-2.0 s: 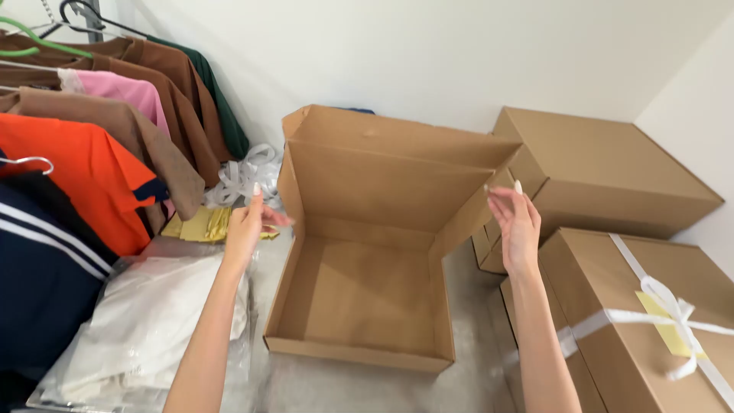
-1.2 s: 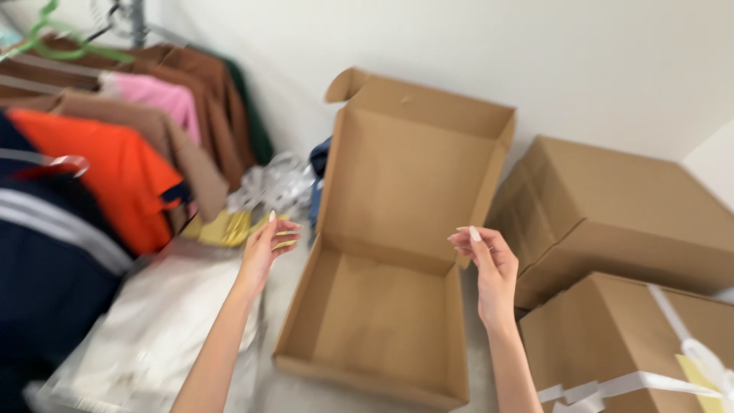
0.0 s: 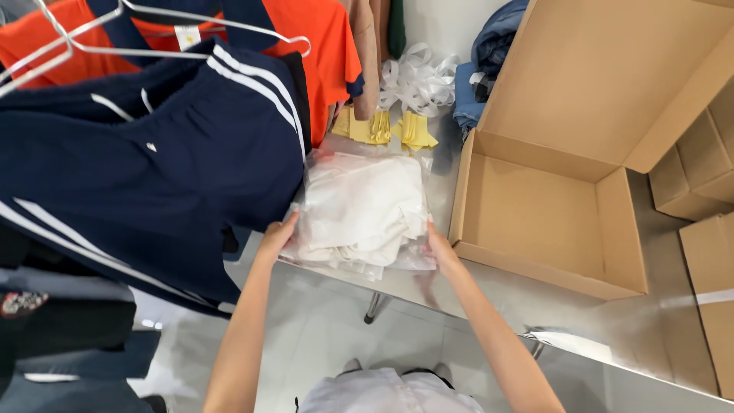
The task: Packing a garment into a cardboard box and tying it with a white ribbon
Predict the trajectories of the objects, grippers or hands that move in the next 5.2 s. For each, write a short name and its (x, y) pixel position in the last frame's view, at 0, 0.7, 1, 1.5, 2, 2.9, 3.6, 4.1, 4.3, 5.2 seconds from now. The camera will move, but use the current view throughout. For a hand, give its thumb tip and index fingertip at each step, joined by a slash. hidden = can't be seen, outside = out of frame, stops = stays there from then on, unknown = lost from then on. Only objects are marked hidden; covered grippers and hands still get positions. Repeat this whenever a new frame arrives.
cardboard mailer box: (556, 178) (556, 178) (556, 178) (556, 178) (556, 178) (550, 156) (537, 180) (542, 188) (556, 210) (549, 218)
white garment in clear plastic bag: (361, 210) (364, 192) (437, 178) (530, 197) (528, 198) (508, 206) (508, 206) (508, 206) hidden hidden
left hand: (302, 211)/(293, 232) (316, 193)/(301, 205) (377, 189)/(369, 191) (500, 190)/(486, 181) (491, 191)/(485, 164) (479, 116)/(476, 105) (447, 131)/(445, 134) (449, 122)/(451, 136) (480, 142)/(481, 159) (475, 216)/(447, 216)
right hand: (426, 215)/(431, 233) (414, 185)/(415, 186) (497, 191)/(497, 182) (582, 227)/(592, 225) (586, 225)/(602, 203) (613, 203)/(615, 193) (718, 182)/(684, 170) (687, 191)/(645, 186) (683, 214)/(637, 211) (629, 266)/(626, 255)

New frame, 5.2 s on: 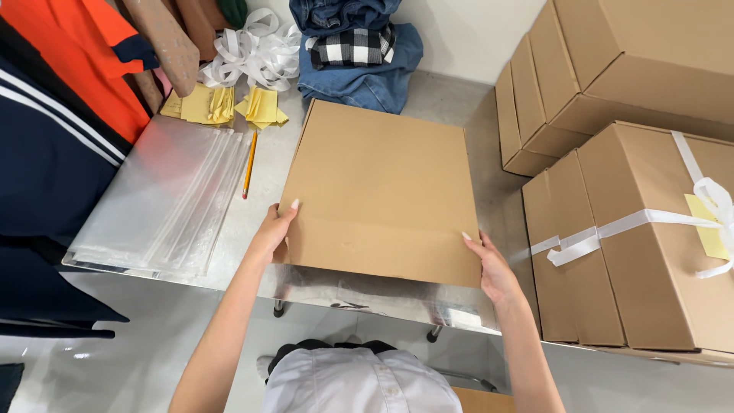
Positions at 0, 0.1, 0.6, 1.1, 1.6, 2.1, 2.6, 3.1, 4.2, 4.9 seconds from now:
cardboard mailer box: (381, 195) (382, 195) (379, 197) (378, 198) (380, 189) (384, 185) (383, 183) stops
left hand: (303, 201)/(286, 204) (301, 201)/(282, 199) (309, 215)/(277, 224) (310, 237)/(284, 227) (298, 251)/(275, 200) (305, 260)/(299, 206) (334, 247)/(352, 219) (295, 254)/(313, 208) (225, 197)/(212, 191) (247, 105)/(253, 105)
right hand: (463, 237)/(469, 225) (466, 236)/(473, 224) (459, 248)/(463, 243) (453, 244)/(460, 249) (425, 264)/(456, 230) (411, 264)/(429, 240) (409, 263)/(403, 217) (414, 251)/(426, 214) (254, 176)/(258, 167) (297, 118)/(300, 108)

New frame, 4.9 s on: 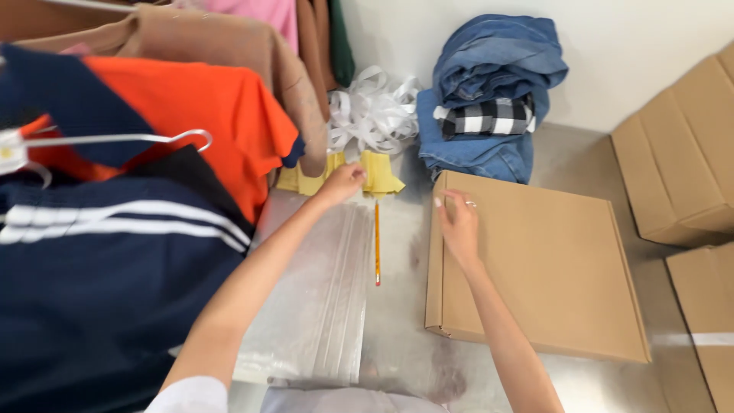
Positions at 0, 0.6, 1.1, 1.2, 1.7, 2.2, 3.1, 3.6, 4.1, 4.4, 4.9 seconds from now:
white ribbon: hidden hidden (389, 119) (390, 120) (418, 159) (472, 192) (531, 269) (536, 280) (568, 293) (591, 286) (580, 294)
left hand: (364, 176)/(365, 172) (393, 137)/(387, 134) (393, 129)/(390, 130) (391, 129)/(387, 131) (427, 143)/(428, 153) (374, 191)/(370, 193) (451, 238)/(433, 229) (511, 255)/(496, 239) (523, 265)/(515, 262) (570, 259)/(568, 251) (581, 250)/(578, 265)
right hand: (439, 202)/(441, 191) (470, 190)/(471, 187) (467, 191)/(467, 187) (468, 192)/(468, 187) (444, 156)/(423, 154) (595, 179)/(611, 172) (709, 294)/outside (627, 291)/(643, 257) (656, 292)/(653, 291) (659, 301)/(662, 285) (589, 283)/(595, 281)

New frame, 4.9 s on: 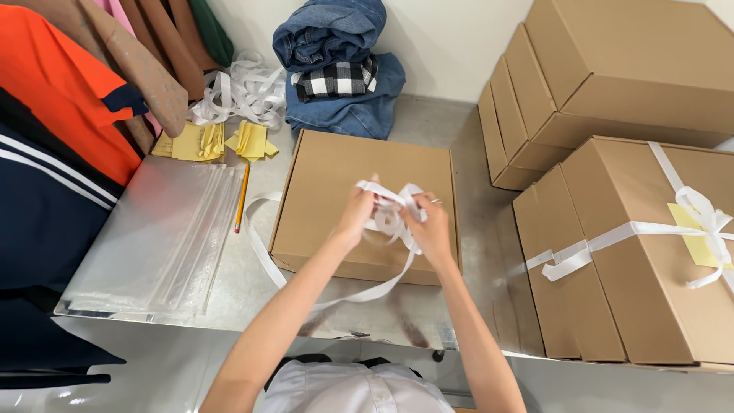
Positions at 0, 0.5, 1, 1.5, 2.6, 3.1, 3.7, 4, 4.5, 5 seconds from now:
white ribbon: (390, 218) (404, 208) (400, 211) (379, 223) (379, 215) (373, 197) (367, 222) (362, 246) (335, 319) outside
left hand: (381, 176)/(385, 192) (272, 160)/(278, 165) (413, 214)/(412, 181) (322, 175)/(330, 174) (379, 211)/(380, 216) (338, 186)/(341, 186) (347, 224)/(339, 216) (341, 252)/(339, 255) (384, 362)/(385, 364) outside
right hand: (399, 209)/(404, 207) (515, 196)/(499, 201) (416, 220)/(405, 217) (543, 196)/(533, 198) (457, 219)/(450, 225) (481, 212)/(473, 210) (482, 225)/(483, 235) (472, 222)/(469, 227) (412, 316)/(415, 300) outside

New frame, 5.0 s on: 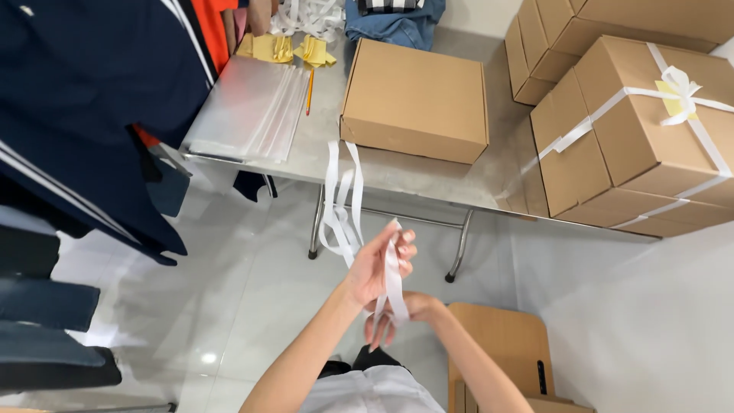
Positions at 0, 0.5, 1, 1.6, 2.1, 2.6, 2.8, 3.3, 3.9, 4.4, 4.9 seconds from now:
white ribbon: (369, 247) (385, 242) (433, 257) (447, 208) (404, 248) (409, 252) (418, 250) (438, 178) (453, 162) (436, 182) (420, 228)
left hand: (393, 224)/(403, 238) (357, 215)/(362, 223) (437, 264)/(448, 254) (375, 191)/(375, 193) (423, 209)/(423, 204) (416, 214)/(420, 205) (425, 211)/(428, 199) (410, 170)/(414, 177) (444, 158)/(442, 170) (441, 172)/(435, 189) (441, 199)/(439, 206)
right hand: (365, 306)/(368, 333) (444, 244)/(436, 249) (482, 210)/(485, 213) (558, 229)/(545, 234) (451, 221)/(445, 205) (424, 219)/(429, 225) (441, 210)/(440, 222) (518, 179)/(515, 183) (506, 151)/(495, 158) (466, 172)/(455, 180) (423, 224)/(419, 226)

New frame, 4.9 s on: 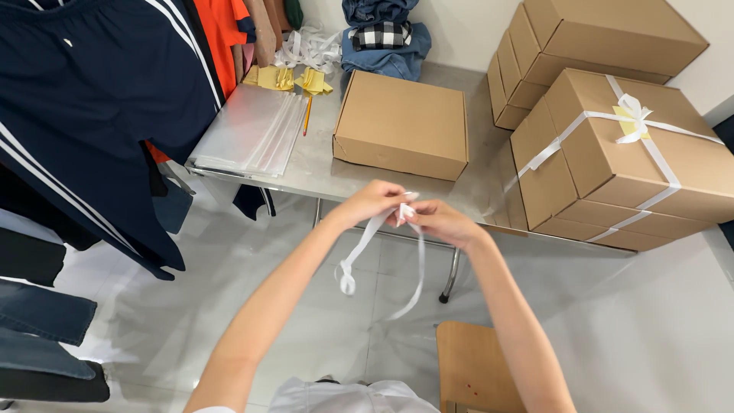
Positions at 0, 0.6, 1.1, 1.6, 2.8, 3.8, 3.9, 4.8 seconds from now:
white ribbon: (396, 224) (400, 209) (458, 193) (400, 216) (401, 223) (392, 225) (390, 212) (387, 219)
left hand: (414, 199)/(414, 206) (375, 177)/(391, 183) (354, 227)/(357, 228) (359, 226)/(360, 221) (338, 192)/(337, 205) (275, 230)/(274, 227) (263, 227)/(262, 229) (390, 175)/(400, 192)
right hand: (397, 217)/(394, 220) (420, 179)/(413, 179) (565, 154)/(558, 153) (435, 185)/(430, 187) (439, 201)/(433, 199) (500, 182)/(492, 182) (525, 179)/(517, 179) (383, 207)/(380, 213)

